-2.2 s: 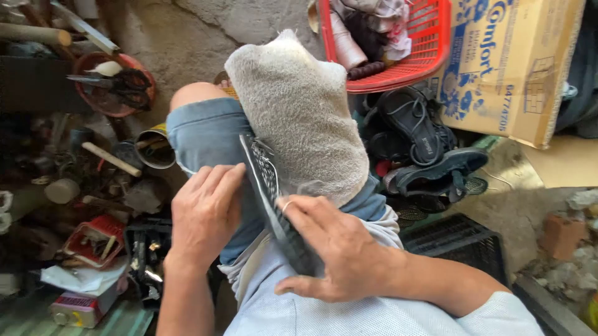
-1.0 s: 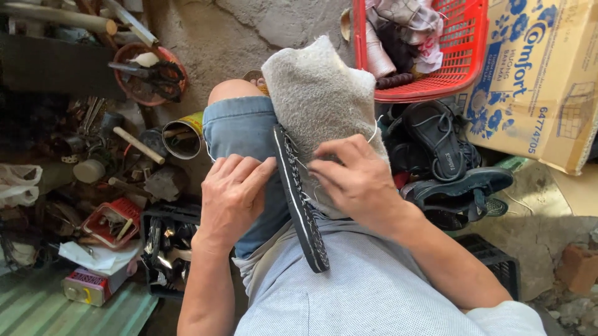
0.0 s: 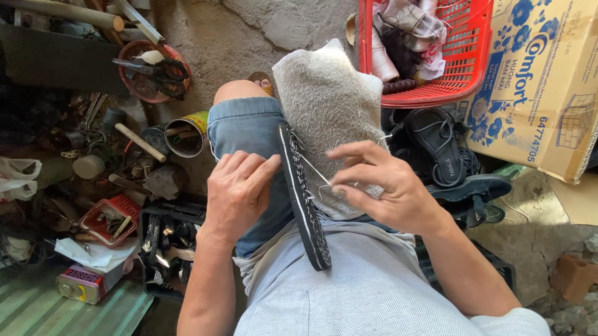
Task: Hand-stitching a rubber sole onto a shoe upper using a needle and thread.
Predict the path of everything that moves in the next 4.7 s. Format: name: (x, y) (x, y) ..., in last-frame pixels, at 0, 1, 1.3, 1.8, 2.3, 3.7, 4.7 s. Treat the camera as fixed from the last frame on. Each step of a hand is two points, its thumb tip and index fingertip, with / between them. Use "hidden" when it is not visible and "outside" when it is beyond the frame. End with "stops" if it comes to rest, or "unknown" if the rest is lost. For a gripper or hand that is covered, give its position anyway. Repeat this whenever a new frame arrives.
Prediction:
black rubber sole with white stitching: (305, 197) (304, 185) (300, 180) (298, 184) (312, 186) (324, 187) (329, 187)
stitching awl with metal needle: hidden (275, 164) (226, 187) (248, 181) (289, 178) (312, 195) (316, 199)
white thread: (320, 175) (305, 158) (251, 174) (267, 159) (218, 170) (250, 153) (252, 155)
left hand: (261, 167)/(282, 159) (283, 172)/(265, 169) (256, 191)/(218, 204) (264, 180)/(263, 175) (284, 162)/(276, 171) (299, 171)/(305, 167) (299, 176)/(307, 163)
right hand: (338, 188)/(330, 186) (313, 166)/(296, 134) (314, 153)/(305, 136) (296, 218)/(315, 135) (329, 188)/(308, 161) (335, 204)/(332, 203) (374, 184)/(380, 201)

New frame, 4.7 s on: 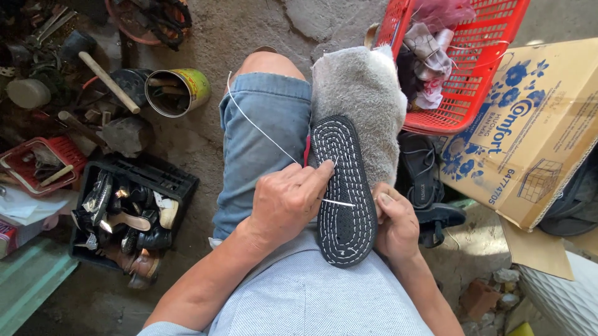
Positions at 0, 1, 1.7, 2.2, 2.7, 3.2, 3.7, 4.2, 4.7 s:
black rubber sole with white stitching: (343, 191) (369, 185) (362, 188) (327, 189) stops
stitching awl with metal needle: (335, 202) (345, 171) (335, 167) (311, 156) (310, 157) (309, 158) (309, 159) (266, 178) (306, 183)
white thread: (270, 139) (279, 138) (279, 139) (277, 136) (278, 134) (276, 133) (279, 133) (285, 153) (288, 142)
left hand: (322, 175)/(333, 164) (310, 192)/(339, 172) (307, 189)/(333, 168) (296, 165)/(304, 155) (304, 159)/(310, 156) (300, 156)/(306, 162) (314, 169)/(308, 159) (283, 184)/(251, 188) (301, 169)/(304, 154)
right hand: (382, 198)/(382, 214) (406, 202)/(390, 175) (376, 222)/(379, 178) (364, 204)/(358, 180) (350, 164)/(349, 161) (347, 158)/(335, 151) (344, 168)/(338, 147) (340, 165)/(331, 160) (361, 183)/(352, 173)

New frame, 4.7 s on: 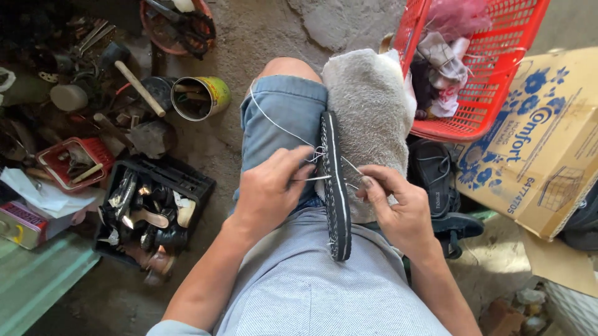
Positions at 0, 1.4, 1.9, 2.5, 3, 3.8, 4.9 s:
black rubber sole with white stitching: (335, 186) (341, 185) (343, 184) (342, 186) (341, 183) (344, 182) (390, 179)
stitching awl with metal needle: (315, 178) (328, 164) (280, 177) (323, 192) (330, 198) (330, 182) (360, 168)
white thread: (299, 139) (283, 128) (301, 160) (321, 161) (280, 153) (275, 148) (293, 147)
left hand: (310, 165)/(314, 151) (321, 152)/(322, 139) (272, 198)/(275, 185) (320, 175)/(323, 150) (316, 176)/(329, 165) (314, 169)/(325, 154) (336, 193)/(355, 173)
right hand: (368, 181)/(360, 171) (355, 206)/(347, 198) (368, 196)/(356, 176) (392, 203)/(412, 145) (384, 174)/(374, 158) (361, 200)/(378, 219) (453, 191)/(431, 192)

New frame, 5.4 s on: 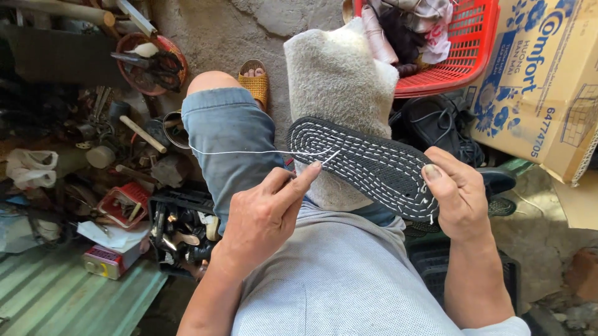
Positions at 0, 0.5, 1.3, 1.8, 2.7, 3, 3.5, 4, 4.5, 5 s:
black rubber sole with white stitching: (364, 169) (366, 180) (265, 217) (239, 226) (256, 206) (256, 193) (256, 193) (267, 192) (264, 194) (277, 188)
stitching awl with metal needle: (328, 159) (331, 163) hidden hidden hidden (246, 170) (214, 191) (228, 194) (255, 202) (248, 205)
white thread: (259, 152) (276, 140) (220, 166) (184, 177) (257, 172) (257, 165) (237, 179) (241, 175) (219, 162) (218, 161)
left hand: (301, 187)/(323, 168) (301, 186)/(331, 167) (229, 195)/(240, 194) (211, 196)/(223, 197) (227, 183)/(239, 179) (229, 178)/(243, 169) (237, 205)/(203, 207) (228, 199)/(223, 203) (252, 195)/(250, 192) (246, 198)/(243, 198)
right hand: (429, 167)/(415, 185) (382, 226)/(383, 172) (346, 205)/(343, 181) (244, 202)/(233, 191) (278, 176)/(263, 172) (270, 172)/(258, 159) (269, 170)/(253, 158) (287, 182)/(279, 177) (269, 221)/(282, 194) (284, 201)/(308, 203)

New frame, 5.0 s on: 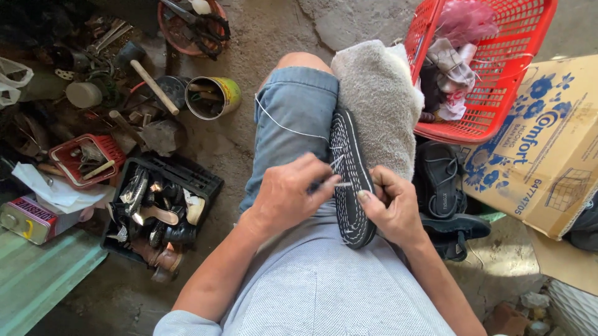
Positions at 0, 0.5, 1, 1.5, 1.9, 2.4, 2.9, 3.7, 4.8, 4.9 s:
black rubber sole with white stitching: (351, 178) (356, 176) (357, 176) (354, 176) (353, 176) (353, 176) (354, 175) (359, 180) (396, 170) (396, 169)
stitching awl with metal needle: (336, 185) (344, 170) (349, 161) (225, 165) (333, 180) (339, 185) (337, 185) (339, 182) (366, 158) (370, 156)
white thread: (308, 135) (309, 135) (303, 134) (307, 154) (287, 154) (296, 156) (295, 156) (290, 156) (312, 143) (315, 142)
left hand: (337, 178)/(331, 177) (329, 162)/(336, 163) (336, 153)/(341, 147) (218, 171)/(220, 167) (325, 174)/(331, 146) (323, 176)/(337, 161) (322, 174)/(338, 166) (323, 177)/(342, 157) (337, 179)/(359, 164) (339, 175)/(363, 162)
right hand: (359, 191)/(379, 200) (368, 187)/(385, 198) (369, 187)/(386, 198) (415, 167)/(428, 188) (395, 201)/(386, 202) (445, 176)/(453, 151) (378, 188)/(381, 167) (391, 190)/(390, 209) (446, 182)/(426, 164) (445, 181)/(423, 168)

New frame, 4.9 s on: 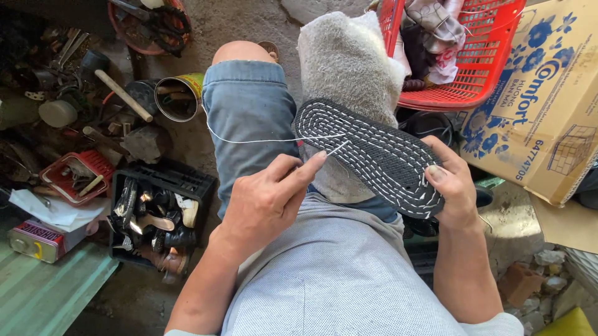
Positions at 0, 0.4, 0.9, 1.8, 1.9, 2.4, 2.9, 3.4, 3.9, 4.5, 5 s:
black rubber sole with white stitching: (369, 158) (367, 160) (324, 166) (313, 175) (314, 175) (312, 174) (311, 173) (316, 170) (317, 175) stops
stitching awl with metal needle: (334, 150) (334, 149) (312, 143) (318, 163) (318, 164) (316, 164) (316, 159) (288, 163) (263, 167) (282, 173) (306, 181)
white thread: (278, 140) (278, 141) (284, 140) (328, 158) (329, 158) (325, 154) (320, 152) (325, 144) (272, 142) (291, 156) (263, 143)
left hand: (303, 175)/(326, 159) (304, 176)/(331, 155) (283, 162)/(306, 143) (287, 156)/(296, 150) (288, 155)/(300, 151) (288, 153)/(300, 150) (288, 150)/(297, 151) (290, 153)/(298, 147) (287, 180)/(247, 180) (278, 180)/(273, 188) (300, 168)/(303, 163)
right hand: (421, 167)/(399, 153) (412, 184)/(394, 165) (326, 209)/(331, 183) (341, 167)/(338, 163) (343, 166)/(338, 164) (341, 142)/(332, 145) (332, 146)/(323, 141) (334, 152)/(328, 135) (329, 159)/(324, 129) (338, 162)/(328, 155) (335, 168)/(324, 151)

